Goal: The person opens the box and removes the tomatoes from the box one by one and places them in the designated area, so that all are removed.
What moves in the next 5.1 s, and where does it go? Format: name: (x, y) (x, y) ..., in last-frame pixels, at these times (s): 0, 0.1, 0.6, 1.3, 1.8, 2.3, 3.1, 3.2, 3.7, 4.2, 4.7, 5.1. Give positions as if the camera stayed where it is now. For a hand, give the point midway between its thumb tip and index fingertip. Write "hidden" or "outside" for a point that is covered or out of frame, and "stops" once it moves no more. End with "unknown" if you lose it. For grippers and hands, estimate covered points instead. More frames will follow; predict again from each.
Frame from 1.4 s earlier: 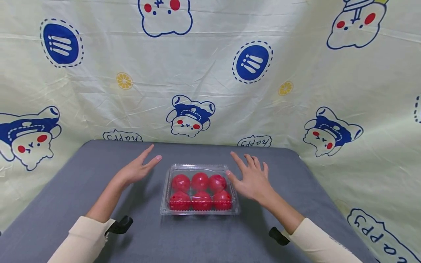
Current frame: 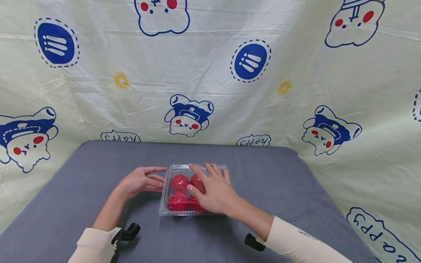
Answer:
right hand: (197, 177) (196, 178) (187, 183) (179, 195) (178, 197) (178, 197) stops

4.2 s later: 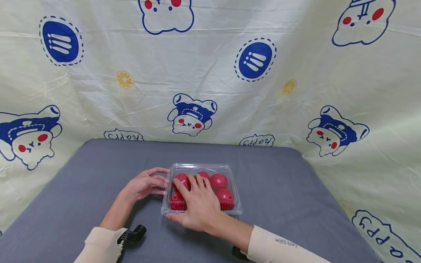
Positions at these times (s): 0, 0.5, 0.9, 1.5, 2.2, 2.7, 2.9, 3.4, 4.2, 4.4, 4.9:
clear plastic clamshell box lid: (201, 183) (201, 184) (202, 184) (202, 183) (201, 183) (202, 183) (202, 183) (202, 182) (201, 179) (202, 177) (201, 171)
right hand: (179, 196) (179, 196) (177, 196) (178, 197) (179, 197) (179, 197) (178, 196) (183, 196) (201, 193) (209, 190) (219, 182)

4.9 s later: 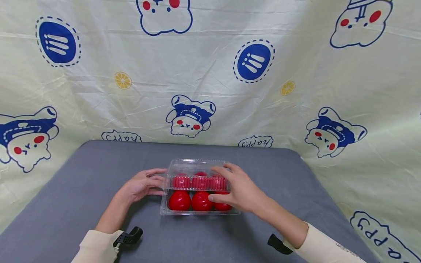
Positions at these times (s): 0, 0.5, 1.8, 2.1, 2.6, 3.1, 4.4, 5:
clear plastic clamshell box lid: (200, 172) (201, 167) (200, 155) (201, 152) (202, 149) (201, 147) stops
right hand: (217, 183) (230, 176) (243, 155) (243, 154) (243, 154) (241, 152) (238, 143) (238, 144)

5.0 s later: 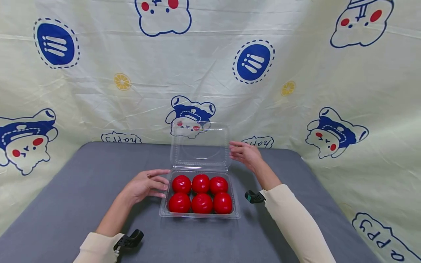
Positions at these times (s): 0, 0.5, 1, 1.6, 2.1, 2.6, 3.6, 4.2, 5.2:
clear plastic clamshell box lid: (200, 146) (200, 150) (200, 154) (200, 158) stops
right hand: (238, 144) (236, 146) (236, 150) (235, 154) (235, 155) (240, 154) (224, 150) (206, 158) (185, 173)

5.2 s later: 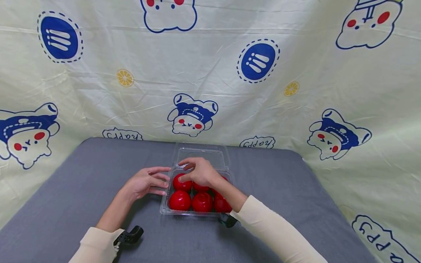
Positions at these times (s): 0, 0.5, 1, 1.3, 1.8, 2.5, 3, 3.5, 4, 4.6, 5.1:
right hand: (187, 171) (187, 174) (186, 175) (185, 177) (185, 179) (185, 180) (184, 180) (184, 181) (183, 180) (184, 178) (184, 176)

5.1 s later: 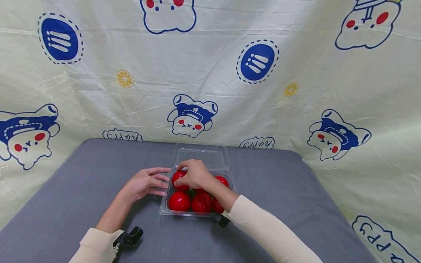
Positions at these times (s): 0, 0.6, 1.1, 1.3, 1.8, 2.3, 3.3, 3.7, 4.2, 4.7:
red tomato: (182, 180) (182, 177) (186, 172) (187, 172) (194, 170) (200, 166) (205, 166) (206, 165) (208, 167) (210, 167)
right hand: (184, 176) (186, 171) (190, 167) (192, 166) (199, 164) (206, 160) (211, 162) stops

